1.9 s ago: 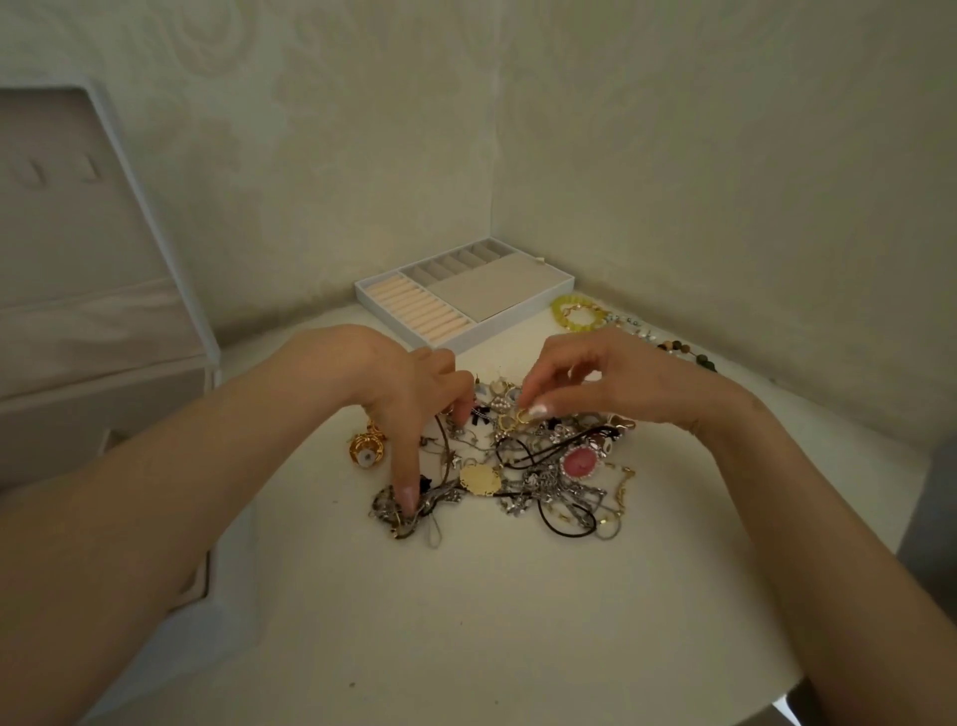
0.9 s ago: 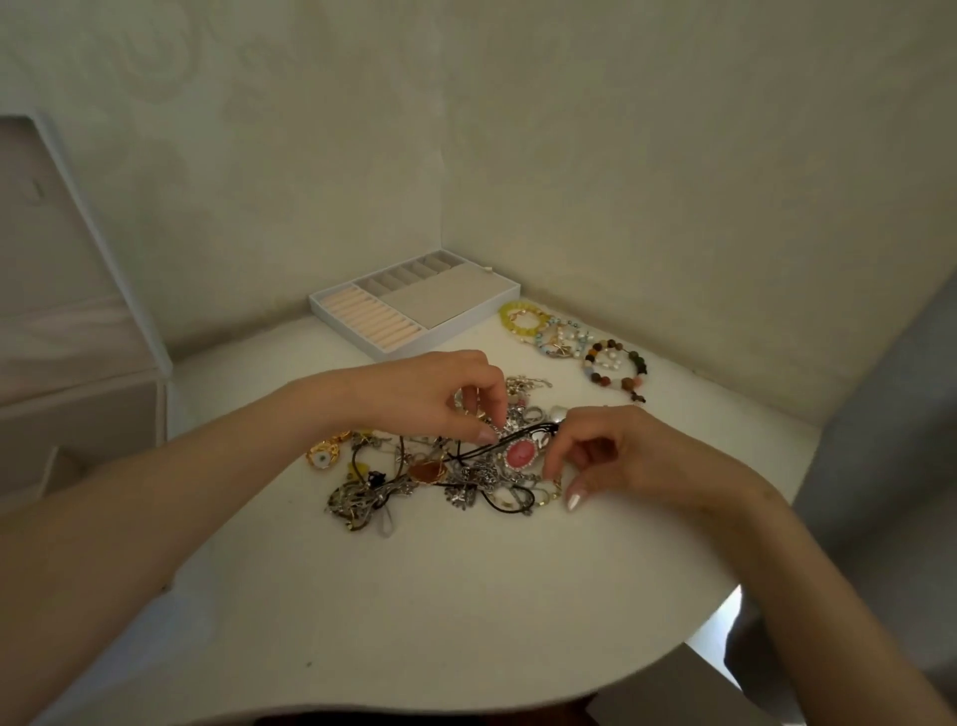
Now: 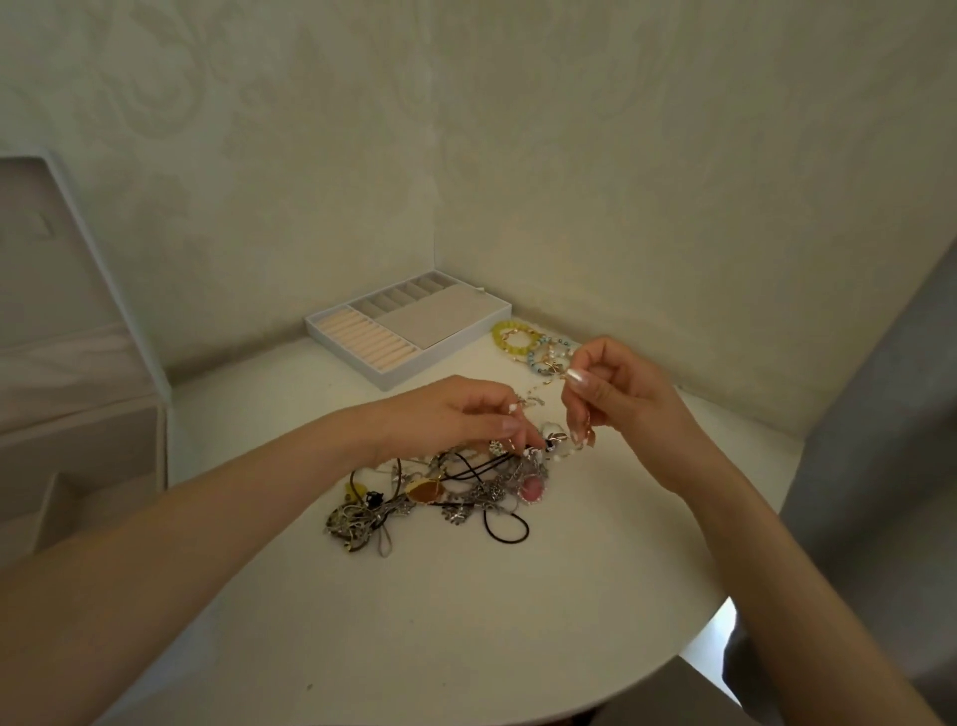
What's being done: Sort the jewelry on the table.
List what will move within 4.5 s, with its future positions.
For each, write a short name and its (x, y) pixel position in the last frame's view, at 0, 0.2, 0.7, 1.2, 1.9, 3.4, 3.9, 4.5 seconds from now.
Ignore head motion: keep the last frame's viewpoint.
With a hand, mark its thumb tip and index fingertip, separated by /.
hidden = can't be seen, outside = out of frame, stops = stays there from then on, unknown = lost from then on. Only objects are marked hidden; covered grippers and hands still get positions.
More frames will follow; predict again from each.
thin pearl and gold bracelet: (553, 392) (554, 389) (637, 375) (644, 394) stops
orange and gold flower earring: (318, 476) (318, 476) (318, 476) (318, 476) (318, 476) (318, 476) (305, 472) (308, 432)
left hand: (524, 425)/(527, 444) (535, 420)/(526, 444) (520, 468)/(538, 465) (518, 459)/(532, 451) (434, 458)/(433, 406) (354, 397)/(370, 394) (335, 488)/(337, 453) (326, 429)/(320, 416)
right hand: (570, 374)/(575, 380) (573, 361)/(575, 371) (639, 339)/(644, 351) (652, 368)/(660, 372) (512, 404)/(495, 397) (459, 419)/(448, 414) (412, 398)/(400, 393) (329, 455)/(339, 438)

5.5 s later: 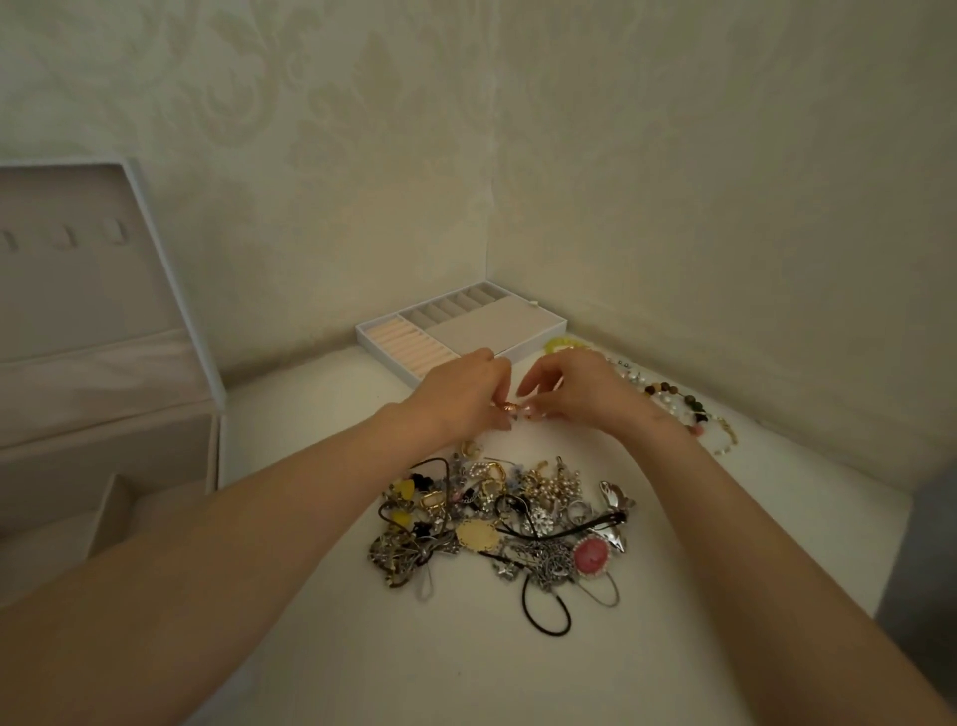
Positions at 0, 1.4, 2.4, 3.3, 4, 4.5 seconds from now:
orange and gold flower earring: (505, 407) (511, 370) stops
orange and gold flower earring: (525, 410) (529, 366) stops
pink oval earring: (591, 555) (591, 555) (590, 557) hidden (543, 384) (546, 378)
pink oval earring: (477, 536) (477, 536) (477, 536) (486, 469) (519, 391) (529, 383)
left hand: (512, 421)/(501, 396) (496, 360)/(497, 354) (493, 453)/(492, 444) (505, 468)/(483, 466) (531, 399)/(511, 390) (530, 384)/(515, 379)
right hand: (523, 409)/(520, 394) (548, 361)/(532, 361) (597, 579)/(577, 544) (591, 433)/(573, 425) (543, 394)/(537, 361) (552, 376)/(534, 369)

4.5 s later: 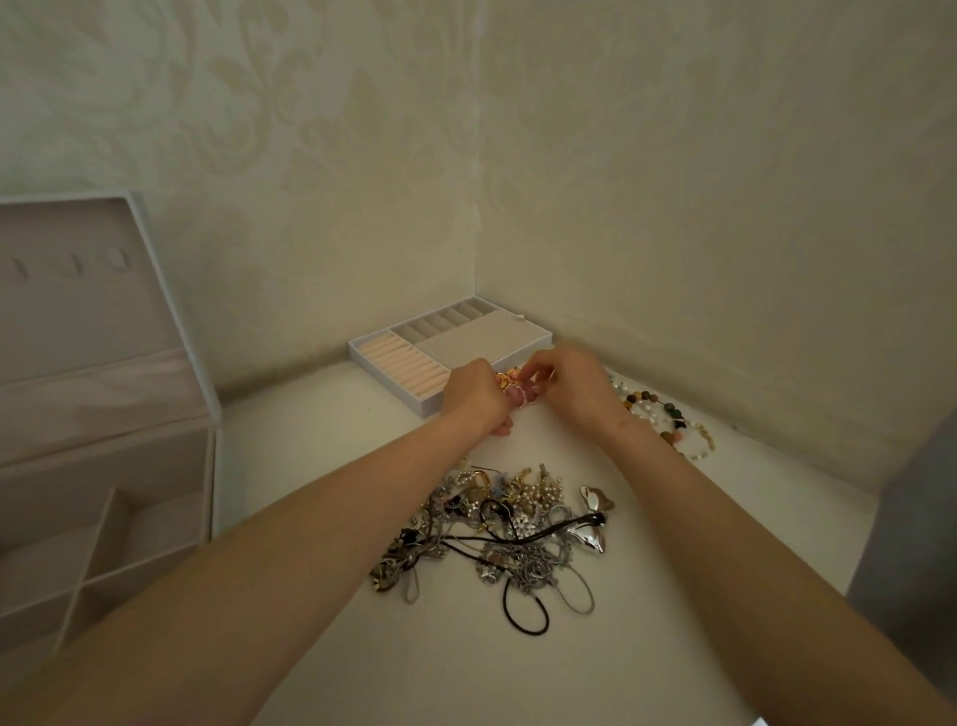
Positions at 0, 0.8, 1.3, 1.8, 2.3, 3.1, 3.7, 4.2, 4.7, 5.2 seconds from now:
gold hoop earring: hidden hidden hidden hidden hidden (509, 519) (526, 476) (540, 479) (541, 453) (545, 434)
left hand: (516, 396)/(502, 391) (471, 458)/(471, 433) (412, 542)/(440, 511) (457, 467)/(463, 444) (458, 506)/(479, 473) (445, 531)/(455, 517) (459, 503)/(466, 485) (485, 515)/(491, 500) (454, 462)/(459, 452) (466, 486)/(468, 478)
right hand: (537, 387)/(520, 380) (539, 468)/(531, 452) (527, 513)/(528, 494) (518, 501)/(517, 504) (509, 515)/(506, 507) (506, 524)/(502, 510) (521, 491)/(508, 468) (546, 492)/(523, 473) (538, 447)/(523, 446) (514, 459)/(510, 456)

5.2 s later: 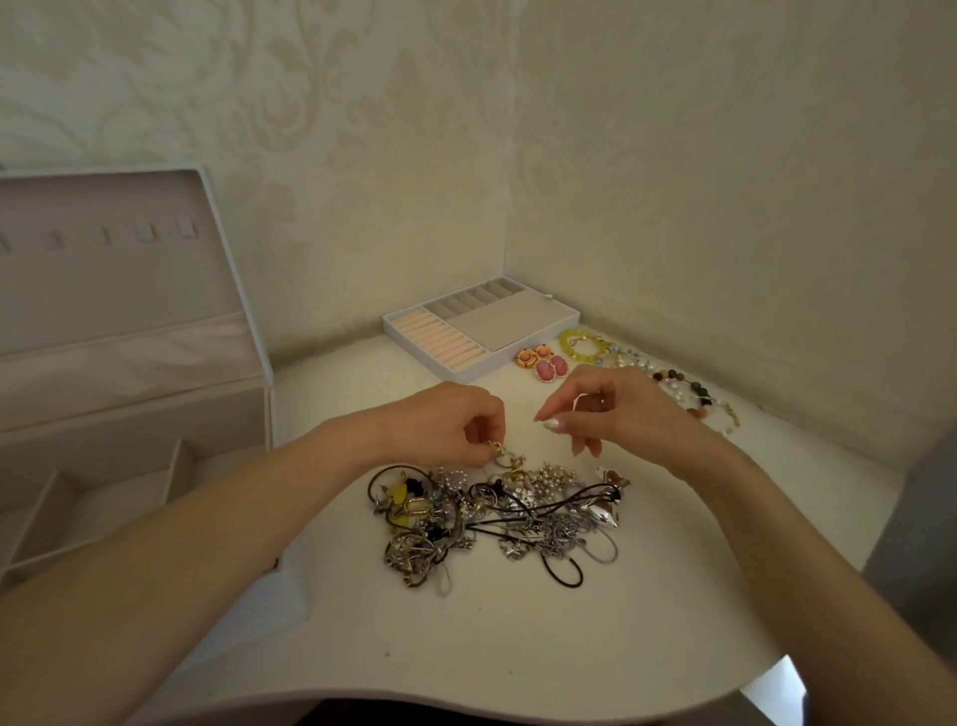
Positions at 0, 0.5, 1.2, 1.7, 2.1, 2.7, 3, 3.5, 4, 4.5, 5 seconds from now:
gold hoop earring: (499, 451) (516, 406) (562, 393) stops
gold hoop earring: (575, 403) (577, 391) (581, 393) (587, 386) (581, 382) stops
left hand: (498, 452)/(500, 444) (514, 402)/(514, 398) (551, 403)/(557, 386) (572, 388)/(554, 377) (566, 389)/(533, 361) (478, 427)/(477, 408) (454, 422)/(460, 408) (434, 418)/(433, 412) (407, 449)/(396, 427) (460, 468)/(456, 439) (475, 469)/(470, 446)
right hand: (545, 426)/(542, 422) (577, 385)/(571, 377) (581, 400)/(570, 379) (588, 386)/(594, 371) (595, 379)/(589, 372) (510, 439)/(504, 428) (498, 463)/(507, 450) (486, 444)/(464, 444) (489, 428)/(488, 423) (497, 432)/(493, 431) (528, 481)/(508, 467)

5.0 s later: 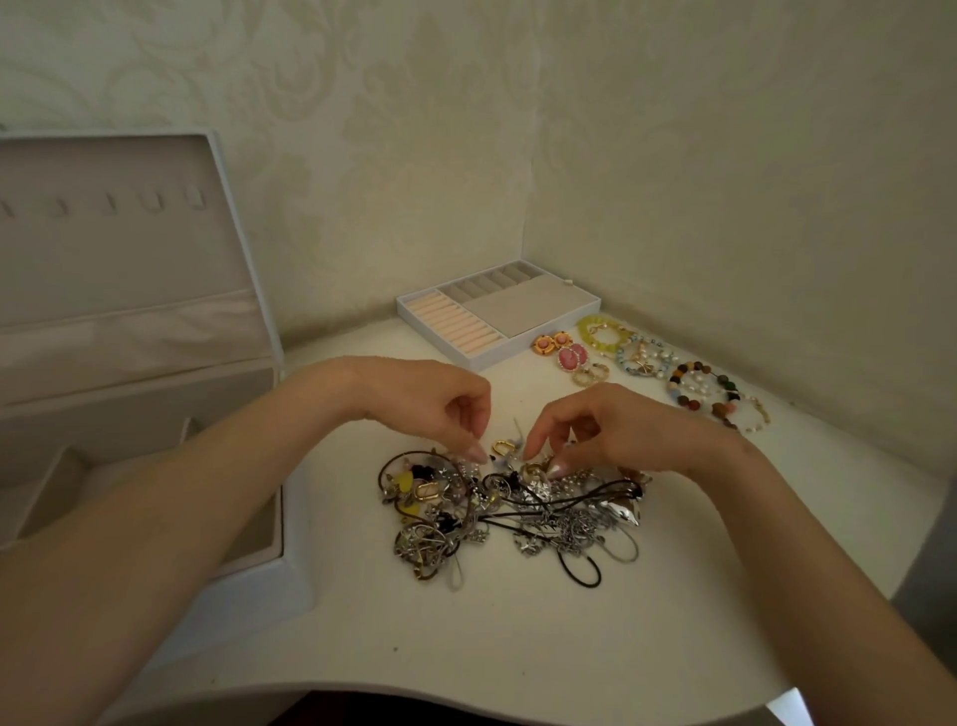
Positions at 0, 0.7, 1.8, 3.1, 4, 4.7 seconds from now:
small gold earring: hidden (534, 429) (585, 398) (604, 391) hidden hidden
small gold earring: hidden (550, 441) (624, 412) (624, 386) hidden hidden
left hand: (489, 459)/(484, 434) (550, 430)/(545, 432) (587, 403)/(579, 403) (563, 382)/(553, 380) (513, 469)/(518, 441) (547, 420)/(538, 415)
right hand: (544, 473)/(523, 458) (540, 449)/(543, 429) (618, 419)/(612, 393) (638, 379)/(618, 376) (536, 460)/(520, 441) (556, 423)/(556, 421)

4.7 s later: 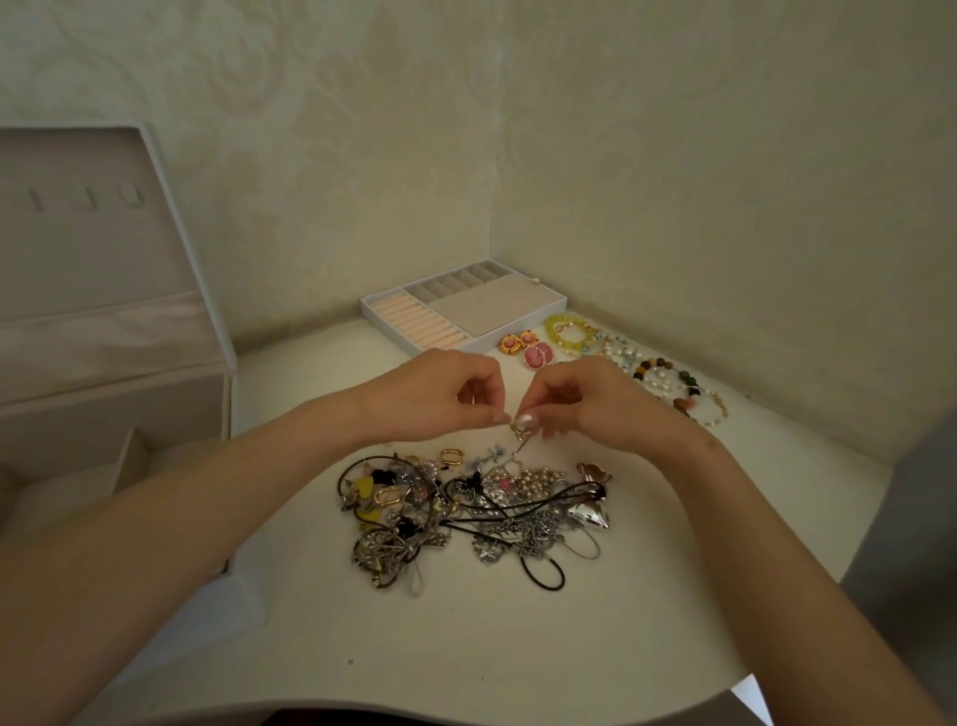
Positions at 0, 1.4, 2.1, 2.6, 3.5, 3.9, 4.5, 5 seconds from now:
pearl and gold earring: (522, 428) (555, 399) (538, 427) (538, 405) (544, 397) (550, 385) stops
thin silver chain necklace: (505, 457) (531, 455) (523, 445) (529, 431) stops
left hand: (511, 420)/(501, 415) (540, 440)/(542, 439) (510, 415)/(511, 403) (513, 409)/(509, 395) (511, 395)/(507, 387) (511, 387)/(512, 372) (513, 402)/(511, 394) (520, 409)/(537, 393)
right hand: (520, 423)/(519, 421) (558, 400)/(548, 394) (536, 438)/(529, 427) (539, 416)/(540, 401) (548, 405)/(552, 386) (549, 393)/(558, 371) stops

